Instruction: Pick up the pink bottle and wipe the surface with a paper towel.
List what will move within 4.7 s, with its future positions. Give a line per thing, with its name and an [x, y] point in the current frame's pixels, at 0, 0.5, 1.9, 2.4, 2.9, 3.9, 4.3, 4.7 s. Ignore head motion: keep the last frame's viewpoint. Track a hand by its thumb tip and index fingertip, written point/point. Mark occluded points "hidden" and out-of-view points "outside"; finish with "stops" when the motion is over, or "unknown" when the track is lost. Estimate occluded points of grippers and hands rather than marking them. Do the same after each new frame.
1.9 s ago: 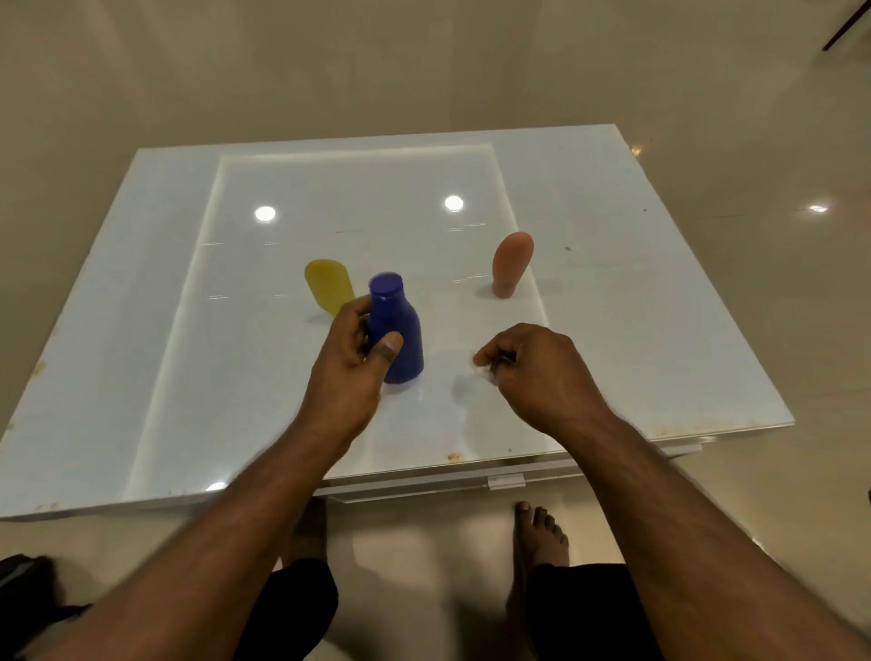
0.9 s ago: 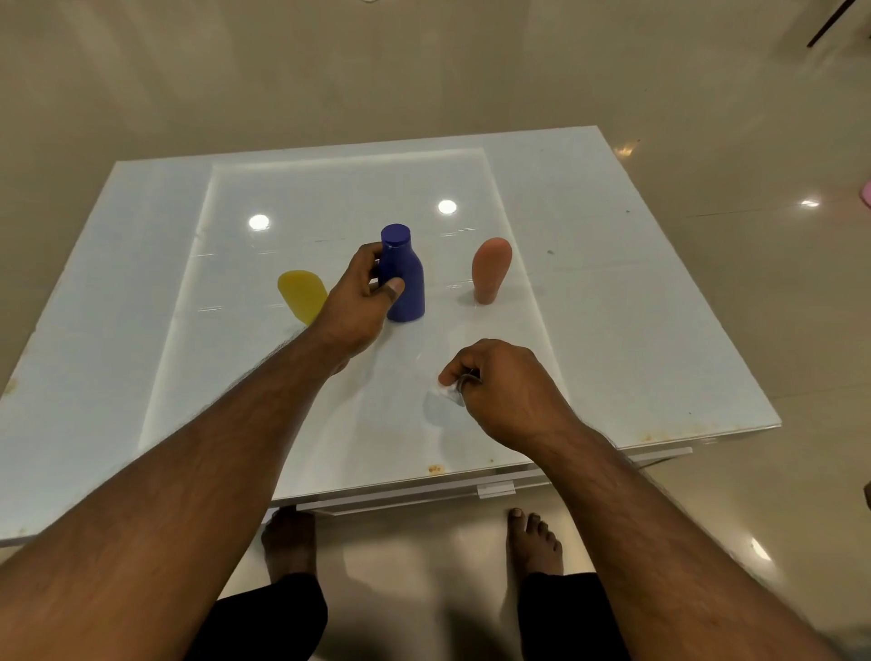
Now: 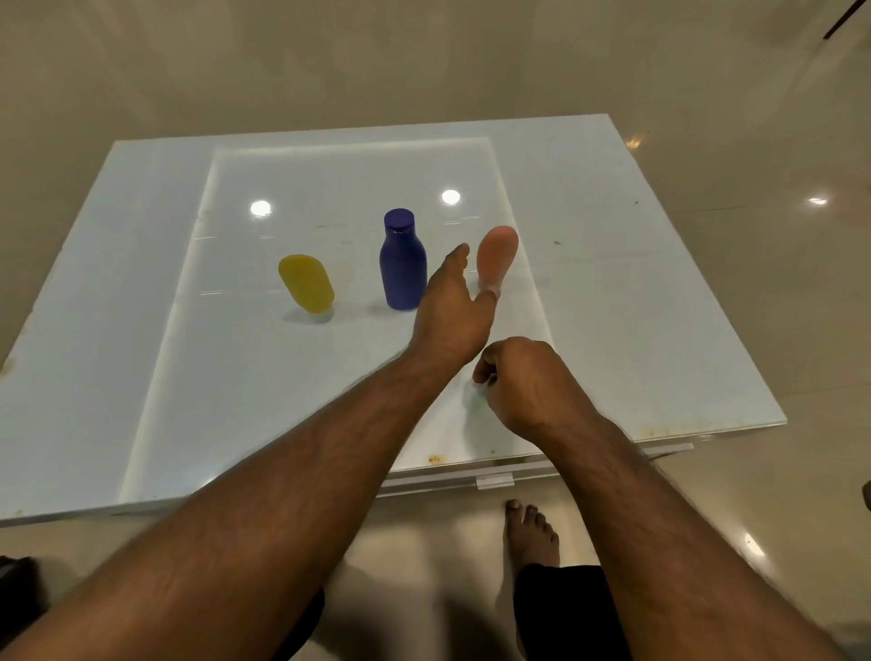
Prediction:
pink squeeze bottle: [495, 258] [502, 250] [376, 389] [395, 398] [389, 403] [364, 379] [364, 381] [379, 395]
small white paper towel: [482, 387] [482, 387] [439, 355] [398, 355] [378, 372] [362, 404] [362, 394] [374, 382]
left hand: [499, 279]/[465, 243] [499, 236]/[491, 227] [350, 361]/[383, 358] [364, 376]/[395, 357] [365, 376]/[390, 357] [341, 364]/[378, 365] [345, 366]/[378, 365] [361, 375]/[383, 359]
right hand: [481, 387]/[482, 367] [483, 390]/[478, 373] [441, 338]/[433, 324] [414, 351]/[399, 333] [389, 389]/[381, 368] [385, 432]/[365, 411] [372, 411]/[369, 398] [381, 400]/[378, 379]

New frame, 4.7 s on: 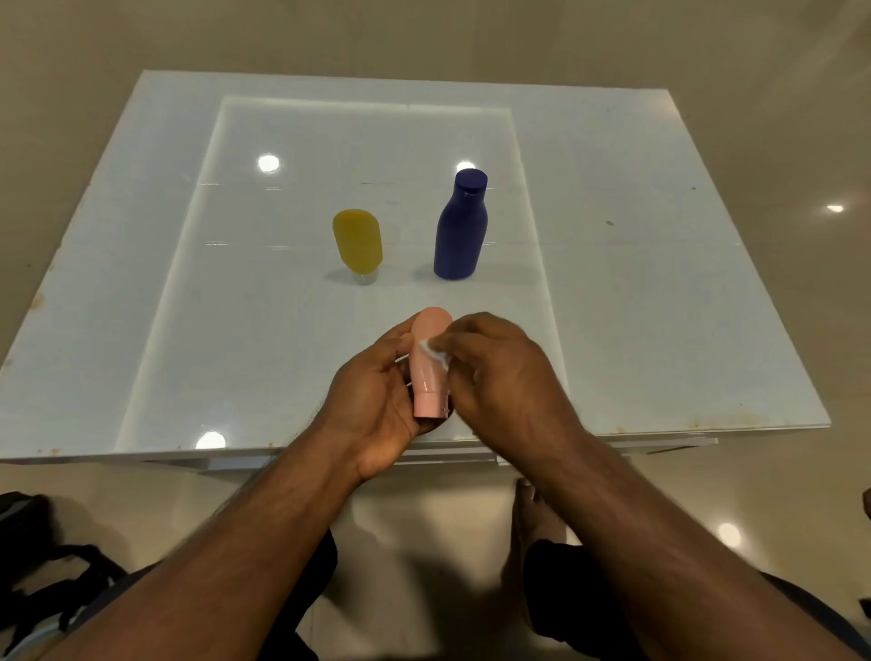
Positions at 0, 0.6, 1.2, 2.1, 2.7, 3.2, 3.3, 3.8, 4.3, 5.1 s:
pink squeeze bottle: [429, 364] [435, 385] [437, 374] [421, 359] [419, 365] [406, 358] [405, 355] [413, 372] [408, 365] [412, 380]
small white paper towel: [433, 350] [437, 347] [449, 338] [434, 351] [437, 339] [398, 369] [393, 378] [428, 348] [432, 345] [420, 353]
left hand: [414, 341]/[433, 327] [424, 341]/[460, 342] [409, 325]/[449, 332] [402, 330]/[422, 326] [411, 332]/[429, 319] [400, 321]/[436, 342] [401, 323]/[436, 342] [409, 326]/[439, 341] [401, 325]/[422, 338] [386, 319]/[439, 344]
right hand: [440, 369]/[435, 347] [439, 376]/[440, 345] [456, 367]/[452, 337] [450, 373]/[435, 350] [449, 344]/[434, 330] [414, 388]/[401, 369] [416, 393]/[402, 371] [441, 367]/[427, 347] [448, 355]/[437, 336] [445, 379]/[436, 352]

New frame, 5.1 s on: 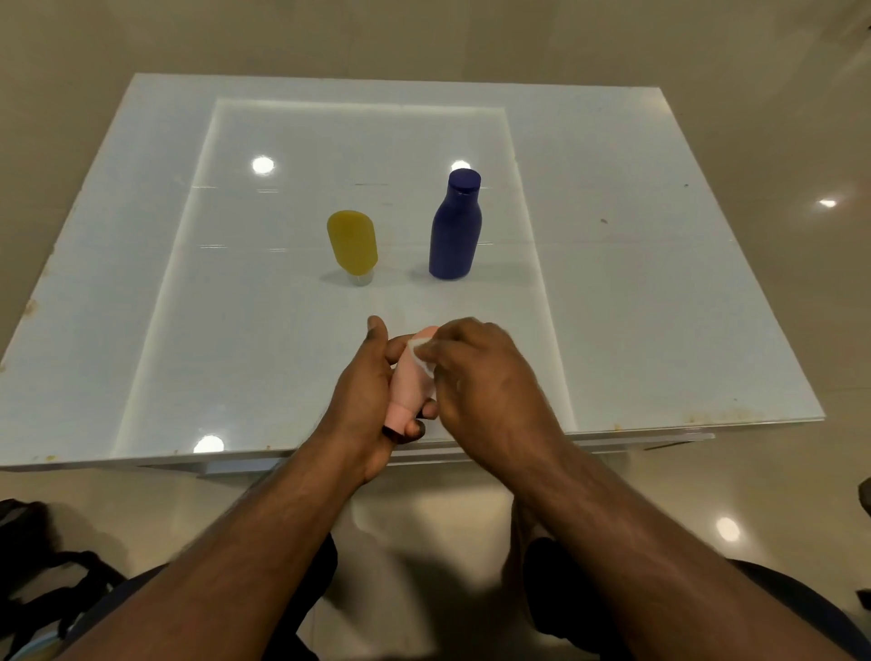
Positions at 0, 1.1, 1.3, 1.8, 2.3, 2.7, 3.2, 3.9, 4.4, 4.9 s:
pink squeeze bottle: [410, 380] [413, 376] [403, 353] [390, 348] [386, 362] [404, 376] [414, 377] [381, 354] [385, 355] [393, 364]
small white paper towel: [418, 353] [427, 353] [395, 373] [383, 385] [386, 374] [417, 349] [434, 340] [376, 389] [383, 388] [409, 359]
left hand: [383, 320]/[436, 345] [403, 325]/[427, 338] [389, 321]/[415, 341] [372, 319]/[391, 313] [362, 312]/[419, 321] [388, 318]/[437, 328] [396, 318]/[420, 340] [348, 306]/[407, 323] [350, 312]/[407, 325] [366, 319]/[407, 327]
right hand: [442, 379]/[433, 353] [437, 359]/[430, 348] [411, 389]/[401, 373] [401, 382]/[390, 365] [401, 382]/[388, 363] [433, 359]/[420, 340] [451, 344]/[437, 329] [390, 416]/[376, 389] [410, 413]/[393, 384] [428, 363]/[413, 347]

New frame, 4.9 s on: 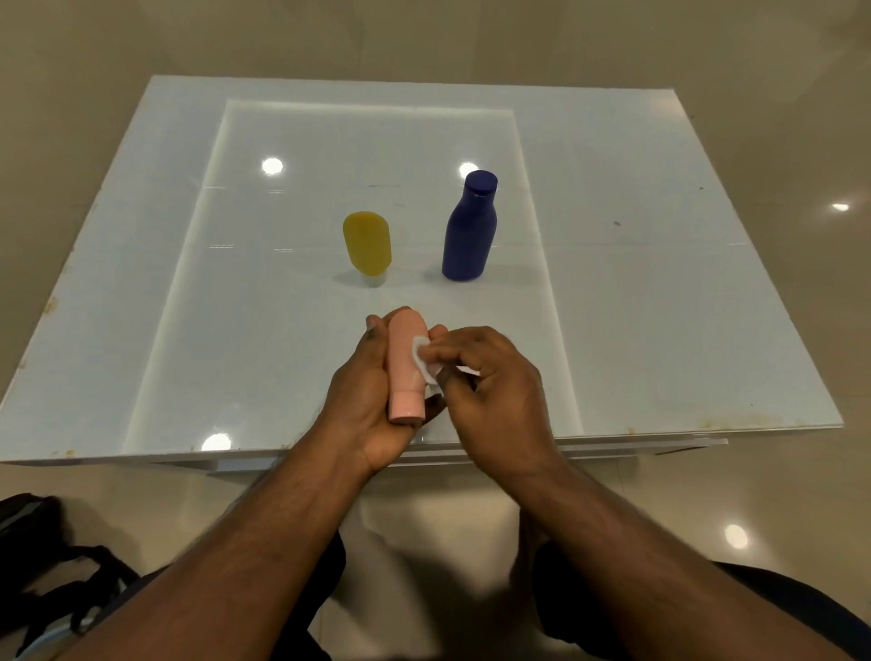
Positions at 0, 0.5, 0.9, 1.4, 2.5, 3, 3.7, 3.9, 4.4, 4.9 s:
pink squeeze bottle: [406, 364] [424, 375] [421, 376] [425, 371] [408, 375] [417, 367] [407, 361] [415, 372] [427, 371] [416, 359]
small white paper towel: [423, 360] [438, 345] [427, 353] [452, 347] [409, 368] [413, 369] [410, 371] [437, 350] [437, 341] [404, 380]
left hand: [380, 319]/[419, 328] [410, 319]/[442, 330] [414, 322]/[441, 339] [403, 323]/[427, 338] [405, 313]/[446, 338] [403, 318]/[436, 348] [387, 318]/[420, 344] [394, 322]/[423, 342] [410, 322]/[442, 341] [393, 318]/[441, 343]
right hand: [442, 364]/[427, 348] [459, 351]/[444, 337] [453, 361]/[438, 342] [467, 348]/[455, 331] [428, 381]/[414, 362] [429, 386]/[418, 365] [434, 377]/[421, 356] [446, 356]/[439, 341] [456, 348]/[444, 334] [420, 393]/[411, 376]

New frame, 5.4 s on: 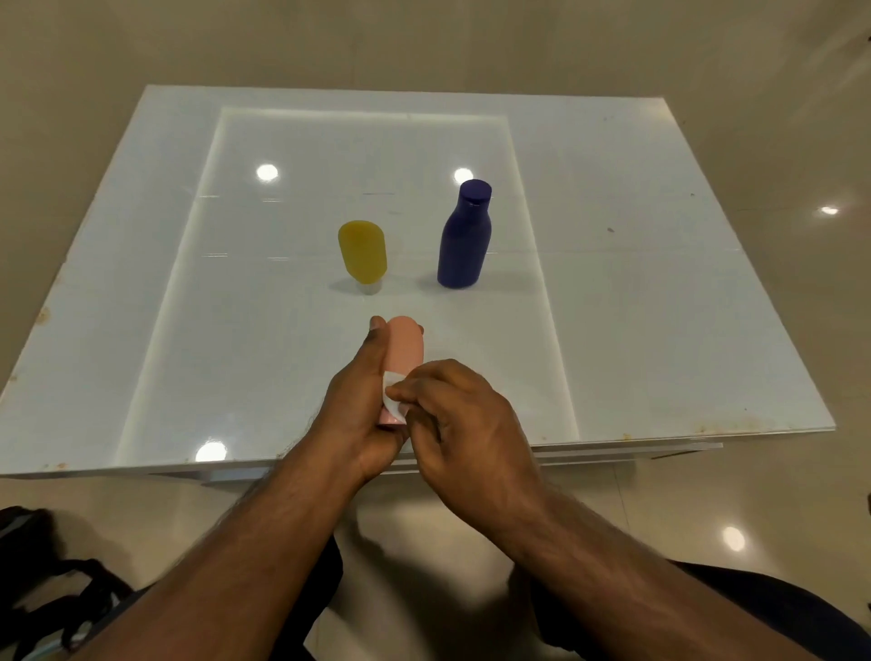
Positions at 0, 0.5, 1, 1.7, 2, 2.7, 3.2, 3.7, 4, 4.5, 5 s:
pink squeeze bottle: [401, 361] [413, 370] [431, 391] [433, 379] [459, 381] [444, 362] [407, 353] [405, 339] [415, 342] [398, 344] [397, 356]
small white paper towel: [393, 394] [405, 387] [432, 361] [436, 353] [490, 334] [459, 342] [416, 388] [433, 368] [462, 358] [427, 365] [427, 368]
left hand: [379, 324]/[411, 349] [382, 331]/[435, 351] [426, 353]/[451, 344] [415, 331]/[455, 343] [446, 347]/[466, 346] [428, 348]/[440, 327] [388, 326]/[418, 334] [394, 332]/[399, 322] [399, 332]/[401, 321] [386, 339]/[404, 335] [390, 350]/[389, 312]
right hand: [407, 413]/[395, 391] [419, 414]/[413, 386] [440, 372]/[433, 355] [446, 376]/[437, 362] [498, 327]/[490, 314] [463, 338]/[459, 325] [436, 389]/[418, 376] [449, 374]/[439, 358] [473, 345]/[464, 333] [445, 361]/[442, 352] [441, 367]/[431, 354]

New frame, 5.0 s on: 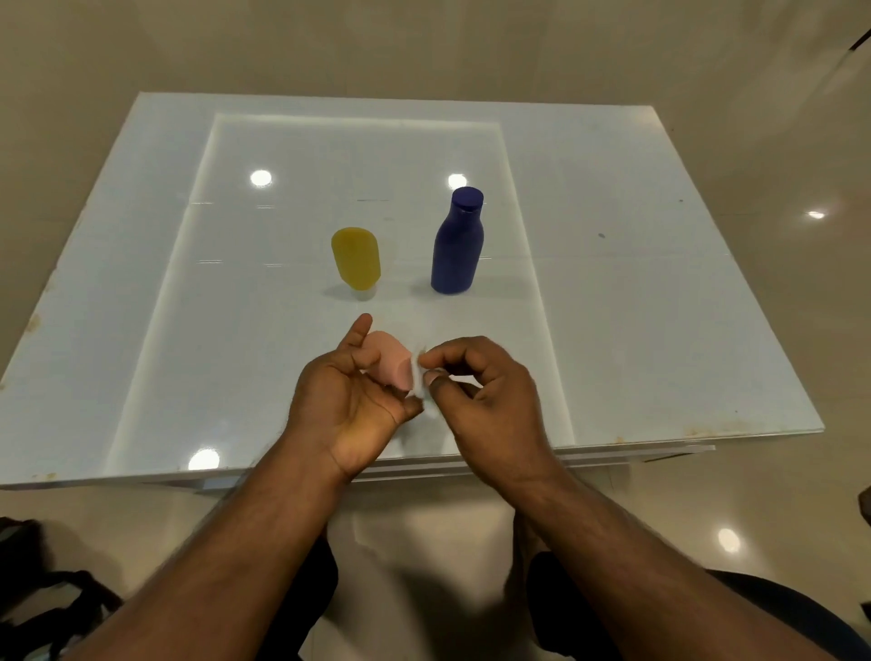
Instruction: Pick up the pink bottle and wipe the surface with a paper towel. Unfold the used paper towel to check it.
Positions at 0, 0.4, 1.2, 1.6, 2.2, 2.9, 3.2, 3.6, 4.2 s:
pink squeeze bottle: [389, 361] [400, 383] [443, 387] [507, 322] [529, 265] stops
small white paper towel: [419, 373] [426, 373] [526, 324] [579, 324] [570, 327] [535, 355] [517, 358] [494, 359] [469, 363]
left hand: [382, 356]/[381, 318] [401, 349]/[431, 334] [431, 373]/[442, 361] [488, 326]/[483, 299] [506, 272]/[508, 251] [519, 339]/[523, 332] [492, 337]/[496, 339] [478, 363]/[485, 349] [446, 364]/[441, 327]
right hand: [433, 372]/[423, 359] [436, 368]/[426, 353] [532, 306]/[527, 294] [582, 307]/[576, 306] [583, 319]/[575, 307] [543, 325]/[537, 304] [523, 343]/[520, 316] [522, 347]/[515, 327] [504, 341]/[503, 335]

